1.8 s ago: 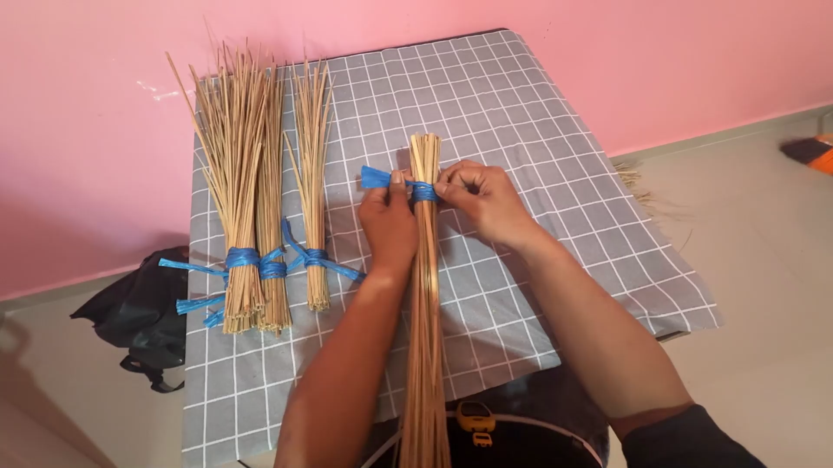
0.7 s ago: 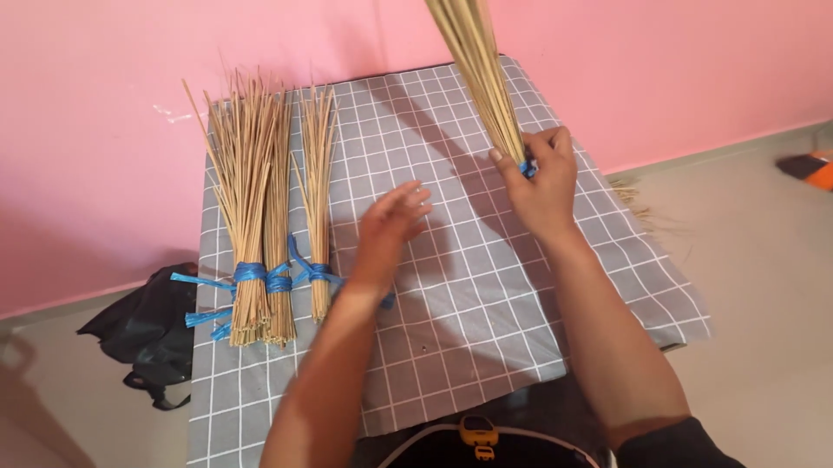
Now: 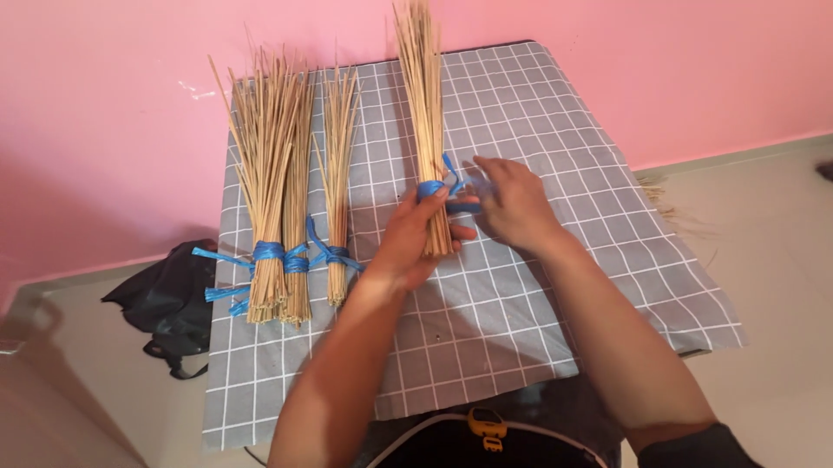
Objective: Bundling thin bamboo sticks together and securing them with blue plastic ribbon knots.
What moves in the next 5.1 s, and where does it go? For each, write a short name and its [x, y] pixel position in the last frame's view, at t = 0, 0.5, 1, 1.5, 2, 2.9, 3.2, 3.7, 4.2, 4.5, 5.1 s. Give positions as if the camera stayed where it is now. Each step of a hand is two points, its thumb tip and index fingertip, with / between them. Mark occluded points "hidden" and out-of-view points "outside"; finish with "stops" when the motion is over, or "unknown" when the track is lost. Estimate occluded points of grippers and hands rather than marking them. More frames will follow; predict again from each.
bundle of thin bamboo sticks: [426, 130] [451, 107] [376, 130] [309, 180] [324, 188] [319, 205] stops
blue plastic ribbon: [432, 190] [454, 199] [370, 250] [312, 290] [312, 247] [319, 264] stops
left hand: [445, 189]/[446, 186] [483, 221]/[460, 182] [384, 267]/[357, 221] [319, 310]/[286, 259] [343, 274]/[307, 220] [241, 220]/[227, 195] [244, 217]/[239, 202] [242, 218]/[233, 201] [229, 190]/[216, 176] [234, 174]/[229, 164] [247, 162]/[240, 144]
right hand: [480, 187]/[474, 159] [473, 214]/[469, 176] [459, 204]/[480, 182] [458, 205]/[486, 190] [461, 204]/[486, 190] [515, 159]/[533, 137] [513, 162]/[534, 142] [515, 161]/[536, 141] [519, 133]/[541, 117] [521, 116]/[532, 96] [531, 98]/[546, 86]

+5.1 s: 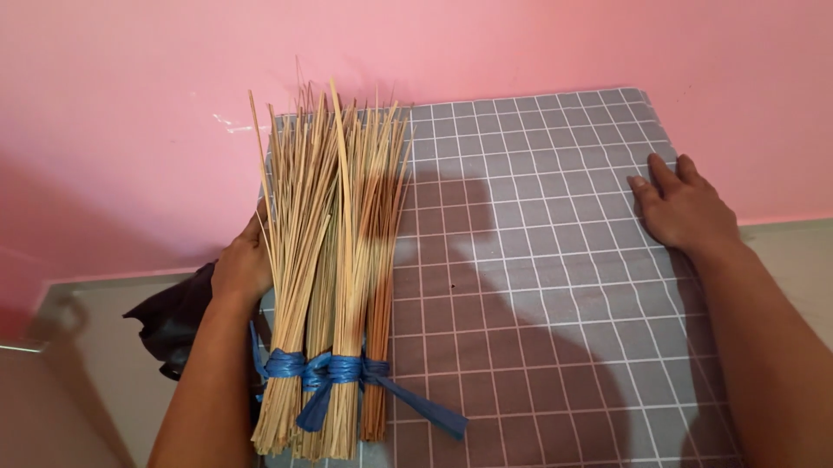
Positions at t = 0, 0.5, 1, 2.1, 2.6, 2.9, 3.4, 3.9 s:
left hand: [273, 225]/[268, 196] [271, 221]/[268, 194] [193, 308]/[174, 258] [504, 463]/[504, 442] [504, 452]/[503, 420] [504, 447]/[501, 412] [507, 450]/[505, 419] [520, 464]/[514, 436]
right hand: [638, 175]/[653, 155] [642, 170]/[655, 155] [686, 258]/[692, 195] [513, 396]/[512, 357] stops

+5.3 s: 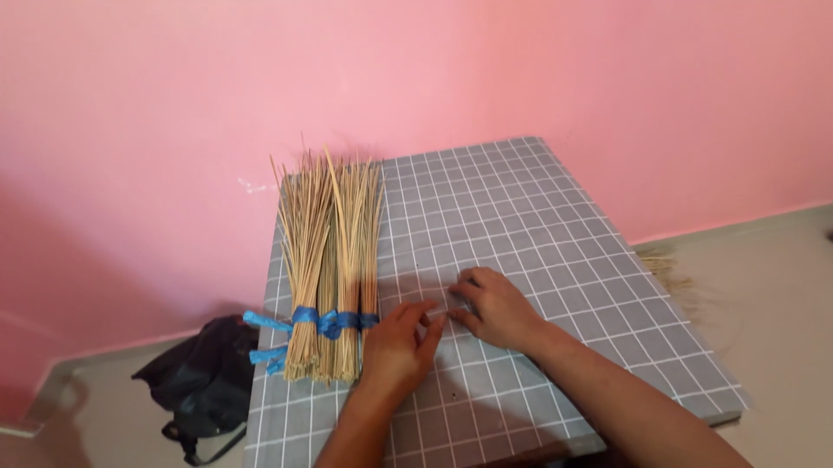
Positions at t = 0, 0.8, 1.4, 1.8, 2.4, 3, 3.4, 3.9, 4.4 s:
bundle of thin bamboo sticks: [348, 269] [348, 269] [348, 269] [348, 269] [348, 269] [354, 262] [327, 231] [347, 222] [368, 228]
blue plastic ribbon: [348, 320] [348, 320] [348, 320] [348, 320] [348, 320] [355, 308] [361, 300] [377, 332] [399, 311]
left hand: [441, 320]/[437, 306] [432, 319]/[430, 304] [430, 321]/[426, 306] [417, 312]/[414, 305] [406, 306]/[403, 300] [375, 307]/[335, 287] [345, 292]/[315, 270] [402, 304]/[376, 274] [391, 280]/[397, 271]

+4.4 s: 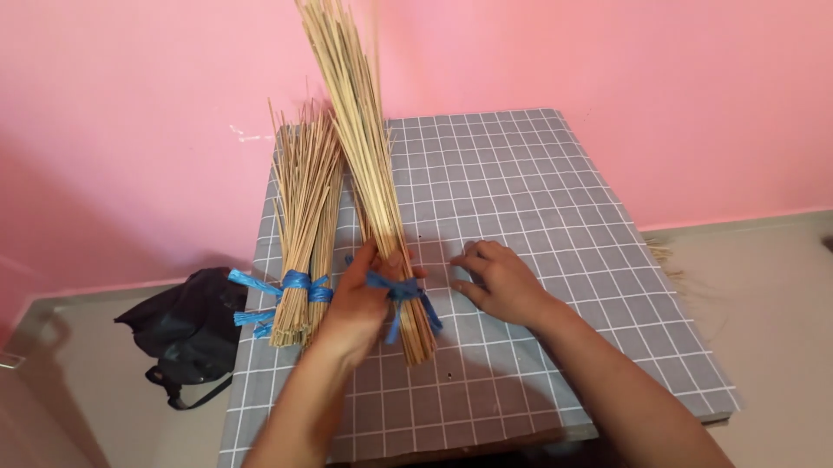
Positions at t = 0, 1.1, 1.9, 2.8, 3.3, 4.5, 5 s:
bundle of thin bamboo sticks: [375, 195] [443, 222] [408, 214] [408, 215] [410, 232] [417, 234] [428, 232]
blue plastic ribbon: [404, 289] [442, 284] [438, 286] [441, 286] [442, 273] [461, 280] [471, 280]
left hand: [397, 254]/[403, 245] [450, 265]/[437, 248] [440, 252]/[433, 243] [440, 256]/[430, 240] [431, 261]/[406, 245] [445, 289]/[451, 266] [425, 270]/[420, 254]
right hand: [453, 287]/[451, 266] [456, 291]/[452, 267] [455, 291]/[451, 274] [454, 290]/[453, 278] [464, 276]/[461, 268] [466, 270]/[457, 263] [528, 214]/[477, 247]

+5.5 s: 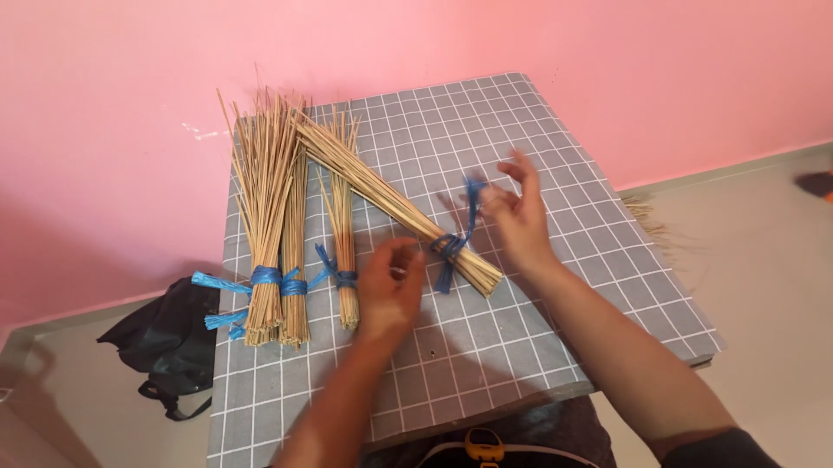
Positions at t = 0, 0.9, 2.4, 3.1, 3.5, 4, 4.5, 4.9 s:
bundle of thin bamboo sticks: [394, 204] [329, 178] [299, 187] [264, 197] [245, 219] [248, 220] [334, 202] [372, 207]
blue plastic ribbon: [452, 244] [439, 259] [425, 300] [427, 278] [430, 278] [435, 254] [396, 376] [396, 376]
left hand: [422, 256]/[416, 243] [400, 240]/[385, 215] [388, 238]/[393, 230] [355, 233]/[364, 232] [317, 231]/[319, 227] [271, 229]/[286, 220] [372, 237]/[384, 233] [410, 247]/[419, 242]
right hand: [482, 196]/[515, 152] [431, 280]/[426, 235] [418, 281]/[405, 242] [419, 302]/[415, 268] [426, 301]/[416, 276] [423, 261]/[411, 238] [402, 303]/[409, 259] [409, 315]/[411, 221]

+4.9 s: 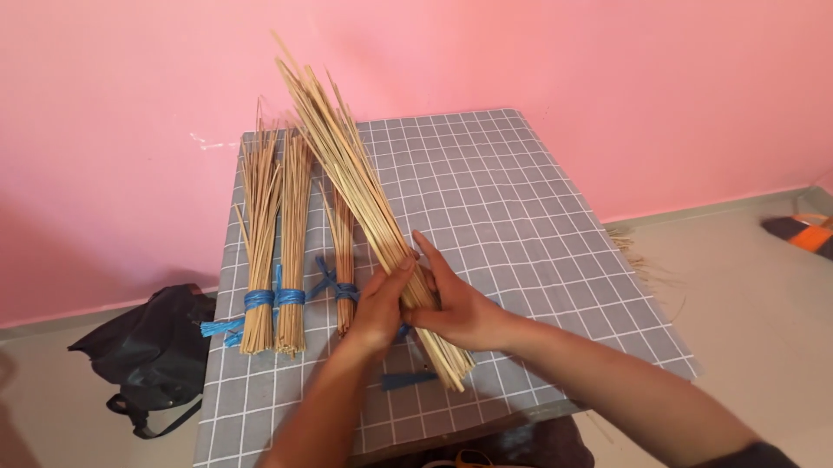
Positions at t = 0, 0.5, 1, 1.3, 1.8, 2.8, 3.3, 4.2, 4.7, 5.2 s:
bundle of thin bamboo sticks: [375, 221] [504, 153] [501, 216] [486, 228] [498, 226] stops
wide flared bundle of bamboo sticks: [237, 235] [237, 235] [237, 235] [237, 235] [237, 235] hidden hidden [251, 111] [383, 111] [350, 112]
blue plastic ribbon: [406, 378] [406, 378] [459, 290] [367, 356] [429, 381] [509, 380] [453, 287] [419, 183] [468, 40] [404, 136]
left hand: [409, 260]/[417, 257] [465, 316]/[444, 248] [415, 301]/[425, 232] [215, 328]/[216, 291] outside unknown
right hand: [407, 323]/[412, 236] [500, 221]/[514, 166] [499, 251]/[515, 220] [475, 260]/[481, 235] [442, 415]/[427, 332] [511, 391]/[495, 346] [477, 317]/[456, 259] [423, 172]/[408, 165] [455, 41]/[446, 27] [455, 184]/[440, 153]

